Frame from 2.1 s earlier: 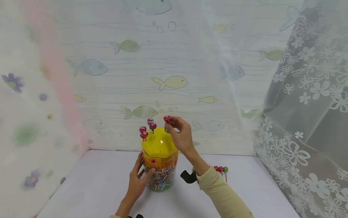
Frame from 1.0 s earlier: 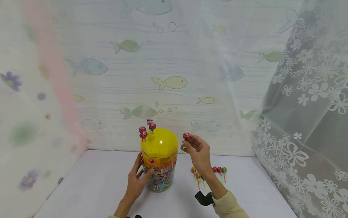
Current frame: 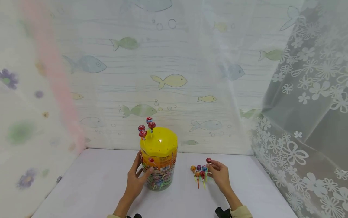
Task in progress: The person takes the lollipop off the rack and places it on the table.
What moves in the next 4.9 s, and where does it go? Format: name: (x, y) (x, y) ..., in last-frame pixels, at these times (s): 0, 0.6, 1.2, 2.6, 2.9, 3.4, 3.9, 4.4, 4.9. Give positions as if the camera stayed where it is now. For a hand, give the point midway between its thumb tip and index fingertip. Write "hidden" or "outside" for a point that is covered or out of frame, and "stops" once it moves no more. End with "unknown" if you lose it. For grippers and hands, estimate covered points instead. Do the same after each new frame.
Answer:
red lollipop with green stick: (209, 162) (210, 172) (208, 178) stops
red lollipop with yellow stick: (152, 126) (152, 126) (152, 126) (152, 126) (152, 126) (151, 129) (152, 127) (157, 125) (168, 132)
right hand: (206, 163) (208, 173) (209, 176) (157, 130) (153, 130) (150, 131) (149, 128) (154, 127) (165, 133)

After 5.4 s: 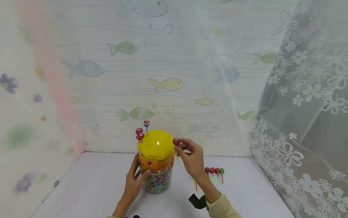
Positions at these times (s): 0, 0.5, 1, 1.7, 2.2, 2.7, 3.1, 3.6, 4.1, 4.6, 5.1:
red lollipop with yellow stick: (176, 144) (188, 157) (203, 165) (213, 175) (211, 179) stops
pinkish-red lollipop with yellow stick: (140, 137) (140, 137) (140, 137) (140, 137) (140, 137) (140, 137) (140, 137) (140, 137) (140, 137) (141, 139) (149, 138)
right hand: (174, 144) (185, 158) (201, 166) (212, 177) (212, 180) (213, 178) (202, 170) (174, 152) (142, 139) (137, 140) (145, 137)

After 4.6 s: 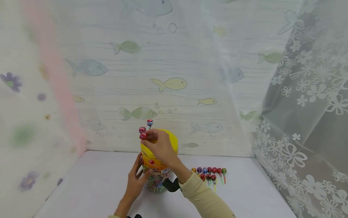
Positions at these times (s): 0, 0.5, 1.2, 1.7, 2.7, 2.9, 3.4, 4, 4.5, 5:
pinkish-red lollipop with yellow stick: (144, 137) (151, 135) (172, 155) (187, 168) (218, 176) (220, 177) (221, 178) (220, 179) stops
right hand: (140, 138) (148, 135) (169, 156) (184, 168) (215, 176) (218, 177) (221, 179) (220, 180) (204, 155) (163, 131)

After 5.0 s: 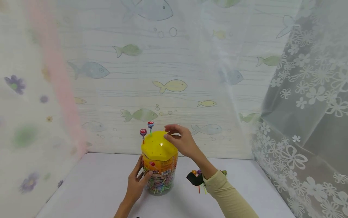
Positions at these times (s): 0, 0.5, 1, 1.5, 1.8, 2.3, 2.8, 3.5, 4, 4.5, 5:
blue lollipop with green stick: (151, 126) (151, 124) (150, 127) (155, 121) (161, 121) (174, 133) (194, 158) (223, 180) stops
right hand: (163, 132) (149, 127) (149, 130) (154, 124) (160, 123) (172, 135) (193, 159) (224, 182) (224, 180) (186, 151) (152, 131)

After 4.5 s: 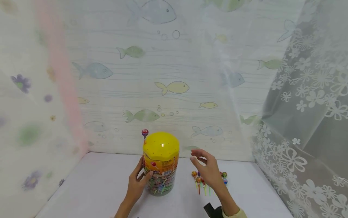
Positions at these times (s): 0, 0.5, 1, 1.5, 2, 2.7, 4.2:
purple lollipop with red stick: (145, 134) (145, 134) (145, 134) (145, 132) (153, 130) (170, 144) (230, 181)
right hand: (189, 154) (154, 134) (144, 136) (143, 134) (150, 131) (168, 145) (230, 183)

